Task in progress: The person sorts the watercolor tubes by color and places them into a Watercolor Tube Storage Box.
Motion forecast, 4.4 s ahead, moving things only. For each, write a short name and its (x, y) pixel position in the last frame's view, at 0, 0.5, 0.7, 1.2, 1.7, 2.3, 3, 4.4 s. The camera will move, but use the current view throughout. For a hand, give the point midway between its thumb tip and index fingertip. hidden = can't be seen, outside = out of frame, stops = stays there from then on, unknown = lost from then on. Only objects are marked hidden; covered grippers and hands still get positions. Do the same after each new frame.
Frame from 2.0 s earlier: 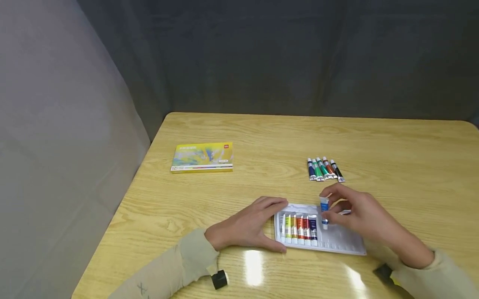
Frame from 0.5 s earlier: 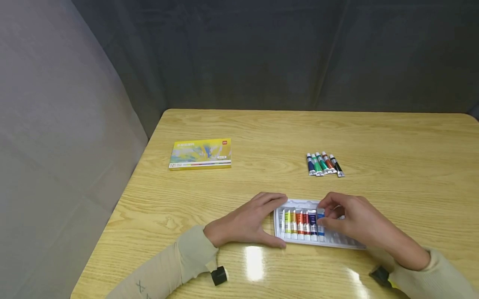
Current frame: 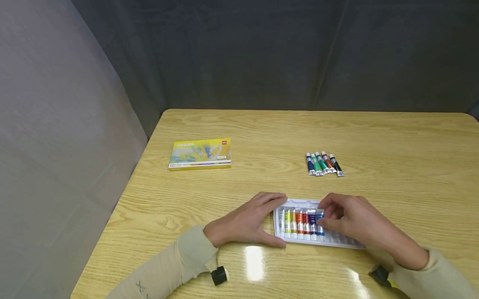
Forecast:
right hand: (322, 215) (323, 216) (322, 216) (322, 215) (322, 214) (321, 207) (326, 181) (310, 166)

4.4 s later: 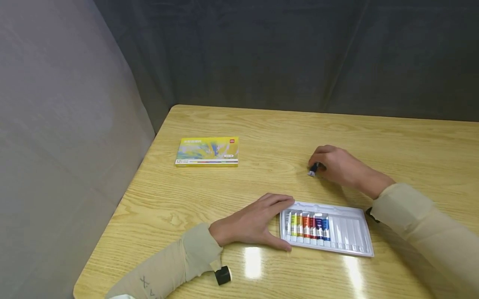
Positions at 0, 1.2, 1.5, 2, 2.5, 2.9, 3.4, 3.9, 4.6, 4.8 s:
dark blue paint tube: (314, 169) (312, 162) (324, 173) (334, 194) (337, 206) (338, 212) (335, 217) (334, 225) (334, 232) (334, 231)
right hand: (319, 169) (316, 164) (325, 170) (336, 188) (339, 198) (341, 205) (336, 208) (335, 215) (334, 218) (334, 219)

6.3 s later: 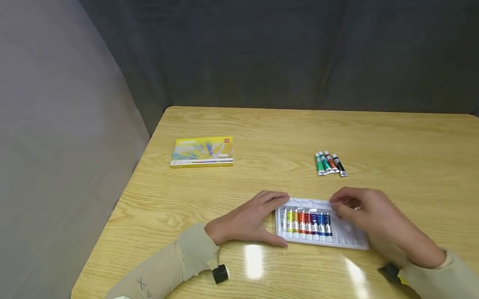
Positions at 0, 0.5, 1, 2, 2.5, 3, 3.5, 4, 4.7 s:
light green paint tube: (320, 164) (320, 164) (320, 164) (318, 168) (315, 168) (310, 167) (308, 163) (311, 162) (321, 176)
right hand: (334, 204) (343, 188) (337, 172) (324, 166) (319, 168) (314, 166) (312, 162) (313, 162) (321, 172)

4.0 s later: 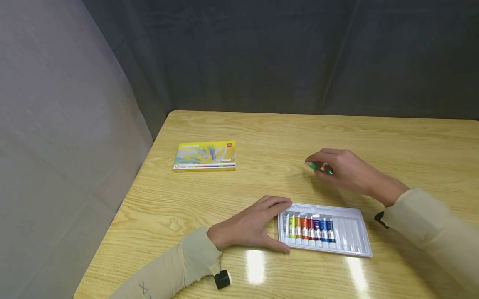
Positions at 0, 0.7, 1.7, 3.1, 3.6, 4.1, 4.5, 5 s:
light green paint tube: (314, 167) (324, 181) (339, 200) (338, 226) (338, 232) stops
right hand: (316, 167) (324, 177) (340, 193) (340, 215) stops

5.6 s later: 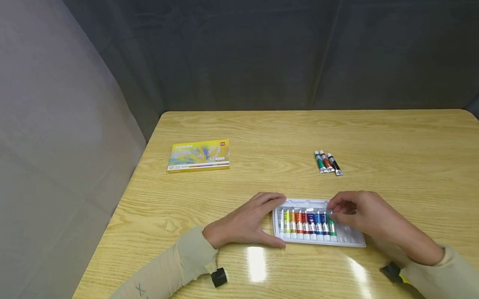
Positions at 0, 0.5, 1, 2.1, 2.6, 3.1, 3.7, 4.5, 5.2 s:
right hand: (333, 212) (333, 211) (334, 212) (336, 210) (335, 212) (335, 212) (333, 210) (341, 201) (341, 175)

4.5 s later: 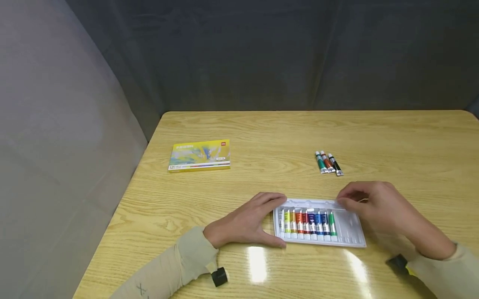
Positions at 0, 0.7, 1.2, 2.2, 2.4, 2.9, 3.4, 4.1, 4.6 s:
right hand: (342, 201) (342, 176) (332, 166) (324, 164) (321, 166) (319, 166) (316, 164) (316, 161) (325, 167)

